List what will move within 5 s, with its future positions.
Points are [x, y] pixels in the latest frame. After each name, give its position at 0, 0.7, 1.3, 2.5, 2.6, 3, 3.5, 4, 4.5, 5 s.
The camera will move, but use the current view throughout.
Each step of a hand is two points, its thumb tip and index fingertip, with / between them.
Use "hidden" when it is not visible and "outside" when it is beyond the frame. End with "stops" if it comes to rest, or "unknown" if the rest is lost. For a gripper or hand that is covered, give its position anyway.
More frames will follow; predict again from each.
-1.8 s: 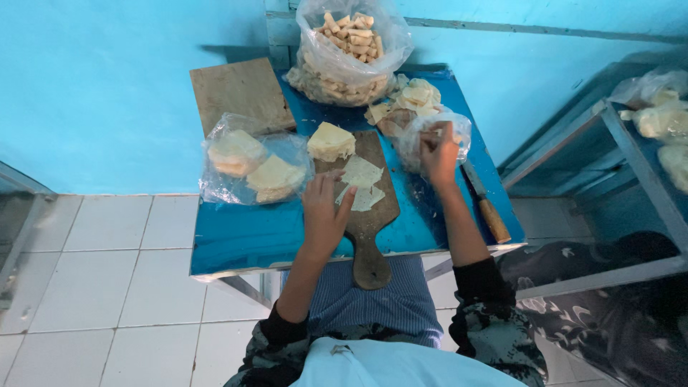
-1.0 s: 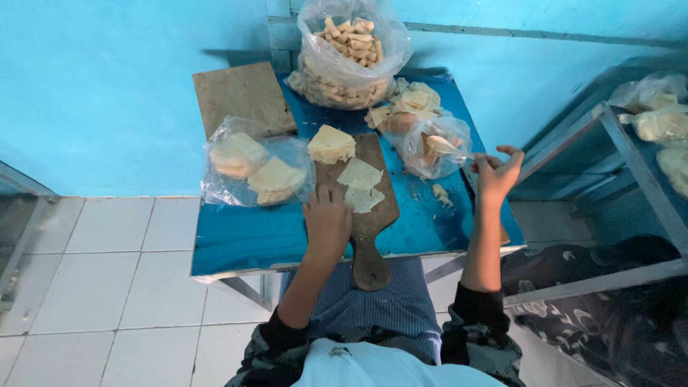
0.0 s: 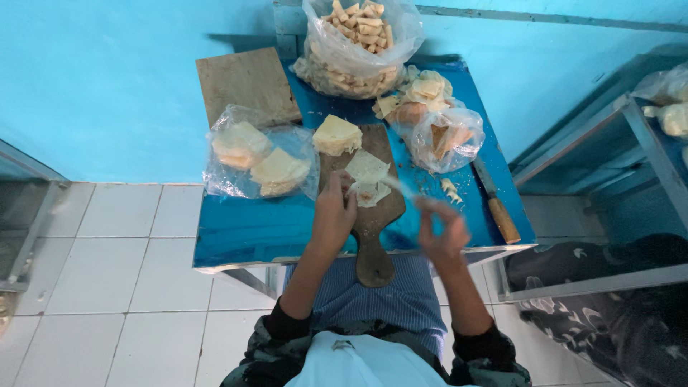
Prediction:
white plastic spoon: [394, 185] [449, 147] [462, 151] [382, 189] [381, 190] [440, 171] [439, 163] [438, 155] stops
left hand: [355, 193]/[348, 176] [355, 195]/[348, 178] [353, 197]/[348, 180] [352, 190]/[346, 172] [353, 190]/[345, 171] [355, 189]/[353, 174] [360, 200]/[363, 191] stops
right hand: [424, 204]/[436, 204] [472, 145]/[491, 137] [487, 146]/[504, 140] [410, 197]/[426, 189] [411, 199]/[424, 194] [456, 178]/[473, 176] [428, 172]/[442, 154] [383, 186]/[390, 163] [380, 198]/[389, 166] [375, 196]/[377, 170]

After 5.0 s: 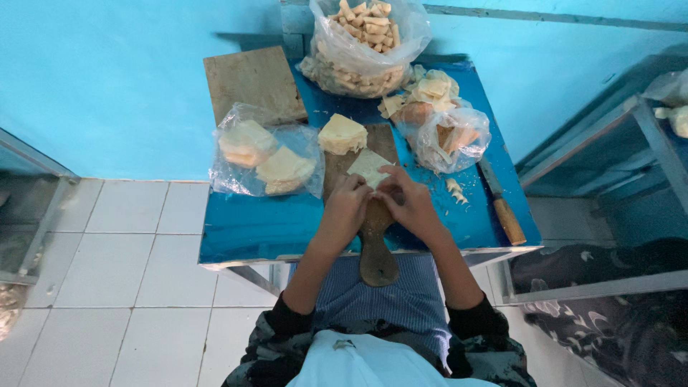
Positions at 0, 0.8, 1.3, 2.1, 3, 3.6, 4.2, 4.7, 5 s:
thin pastry wrapper: [374, 191] [370, 186] [372, 186] [371, 184] [368, 174] [377, 174] [377, 175] [379, 175] [486, 181]
left hand: [368, 198]/[370, 191] [363, 193]/[363, 191] [363, 192]/[366, 188] [363, 188]/[363, 184] [360, 173]/[365, 154] [376, 173]/[367, 140] [371, 178]/[371, 164] [369, 169]/[372, 153] [362, 155]/[362, 147]
right hand: [380, 195]/[382, 170] [373, 198]/[374, 171] [379, 192]/[379, 167] [378, 191]/[376, 171] [376, 175]/[370, 155] [386, 173]/[395, 139] [378, 181]/[398, 142] [384, 180]/[399, 140] [487, 179]/[521, 187]

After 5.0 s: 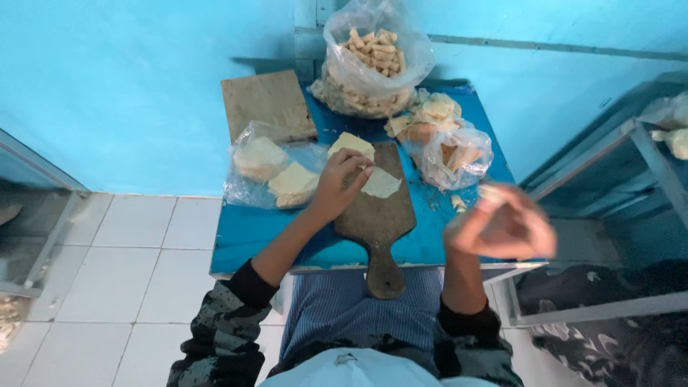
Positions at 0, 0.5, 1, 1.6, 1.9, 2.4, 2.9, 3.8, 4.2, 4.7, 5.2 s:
white plastic spoon: hidden hidden hidden [455, 166] [459, 160] [466, 159] [471, 164] [473, 165] [476, 164] [401, 177] [388, 177]
left hand: [369, 172]/[369, 164] [373, 182]/[370, 175] [371, 184]/[368, 178] [373, 184]/[369, 178] [373, 184]/[369, 179] [364, 190]/[358, 173] [365, 193]/[357, 175] [364, 197]/[355, 181] [363, 188]/[359, 182] [367, 186]/[359, 173] [367, 182]/[361, 172]
right hand: [490, 195]/[524, 202] [477, 135]/[485, 122] [458, 160]/[464, 147] [469, 163]/[484, 150] [470, 158]/[481, 147] [487, 156]/[505, 148] [494, 160]/[510, 154] [498, 163]/[512, 156] [507, 162]/[521, 154] [427, 174]/[435, 163] [416, 182]/[423, 170]

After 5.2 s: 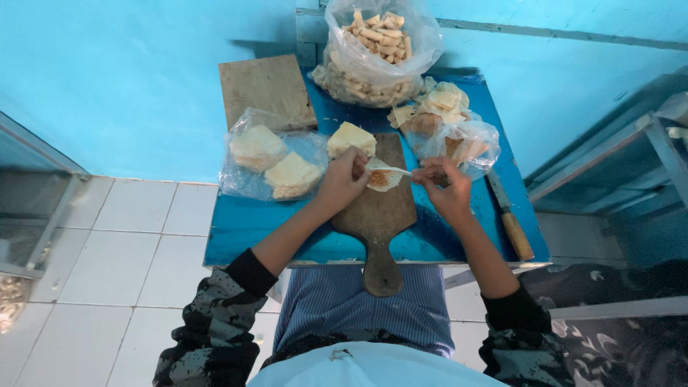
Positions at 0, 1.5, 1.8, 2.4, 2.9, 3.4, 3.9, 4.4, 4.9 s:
white plastic spoon: [390, 169] [449, 161] stops
left hand: [368, 173]/[362, 162] [375, 180]/[375, 169] [375, 182]/[377, 174] [376, 187]/[373, 180] [370, 178]/[373, 174] [369, 178]/[371, 174] [368, 179]/[371, 176] [366, 174]/[370, 172] [367, 174]/[371, 170]
right hand: [418, 175]/[426, 163] [389, 175]/[396, 157] [389, 182]/[395, 161] [389, 183]/[389, 166] [381, 175]/[385, 150] [382, 187]/[380, 163] [386, 178]/[381, 148] [386, 176]/[380, 153] [380, 175]/[378, 149]

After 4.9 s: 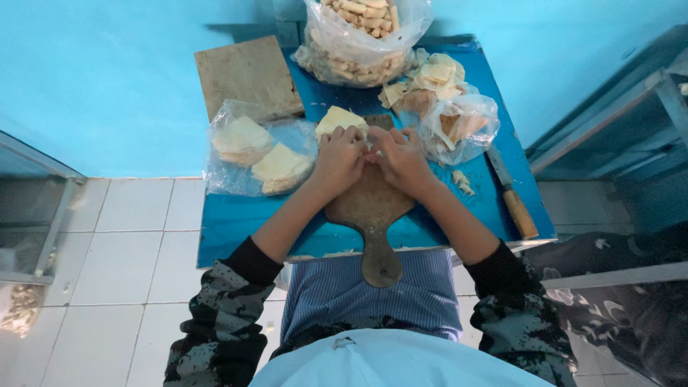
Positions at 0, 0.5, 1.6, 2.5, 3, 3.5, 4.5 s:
thin pastry wrapper: [371, 152] [369, 150] [370, 139] [462, 66] hidden hidden hidden
small stack of pastry wrappers: hidden hidden hidden [346, 120] [339, 121] [366, 93] [366, 119]
left hand: [362, 158]/[366, 153] [360, 153]/[360, 150] [360, 135]/[358, 114] [328, 101]/[323, 91] [315, 98]/[317, 88] [351, 113]/[353, 110] [363, 133]/[369, 130]
right hand: [375, 158]/[371, 132] [379, 156]/[371, 132] [379, 149]/[373, 122] [459, 79]/[494, 77] [351, 133]/[341, 104] [377, 92]/[393, 68] [371, 138]/[382, 109]

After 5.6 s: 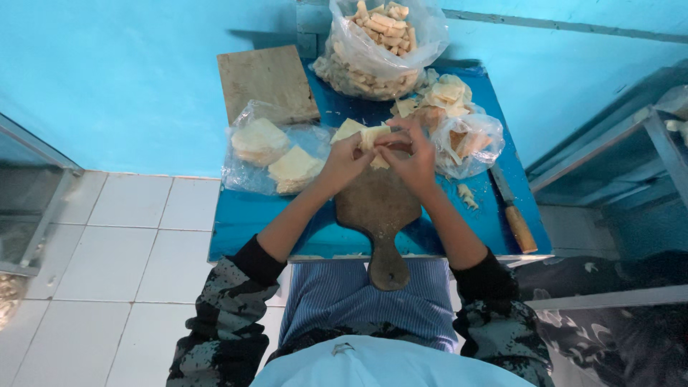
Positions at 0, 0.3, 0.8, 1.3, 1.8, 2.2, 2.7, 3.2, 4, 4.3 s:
small stack of pastry wrappers: [374, 137] [372, 136] [360, 153] [342, 134] [353, 132] [354, 133] [362, 137] [360, 147] [350, 135] [351, 137]
triangular pastry wrapper piece: hidden hidden [401, 143] [371, 169] [378, 170] stops
thin pastry wrapper: hidden hidden hidden hidden hidden hidden hidden [387, 135] [400, 176] [388, 189]
left hand: [375, 151]/[372, 143] [370, 150]/[371, 139] [348, 138]/[353, 139] [326, 122]/[337, 121] [334, 133]/[341, 129] [338, 136]/[348, 125] [354, 140]/[360, 134] [352, 143]/[357, 138] [337, 131]/[348, 124] [339, 131]/[349, 125]
right hand: [379, 150]/[390, 123] [376, 150]/[384, 137] [412, 130]/[419, 112] [388, 177]/[375, 158] [396, 171]/[397, 152] [380, 161]/[380, 143] [379, 148]/[390, 134] [399, 139]/[408, 122] [388, 179]/[387, 170] [397, 169]/[396, 152]

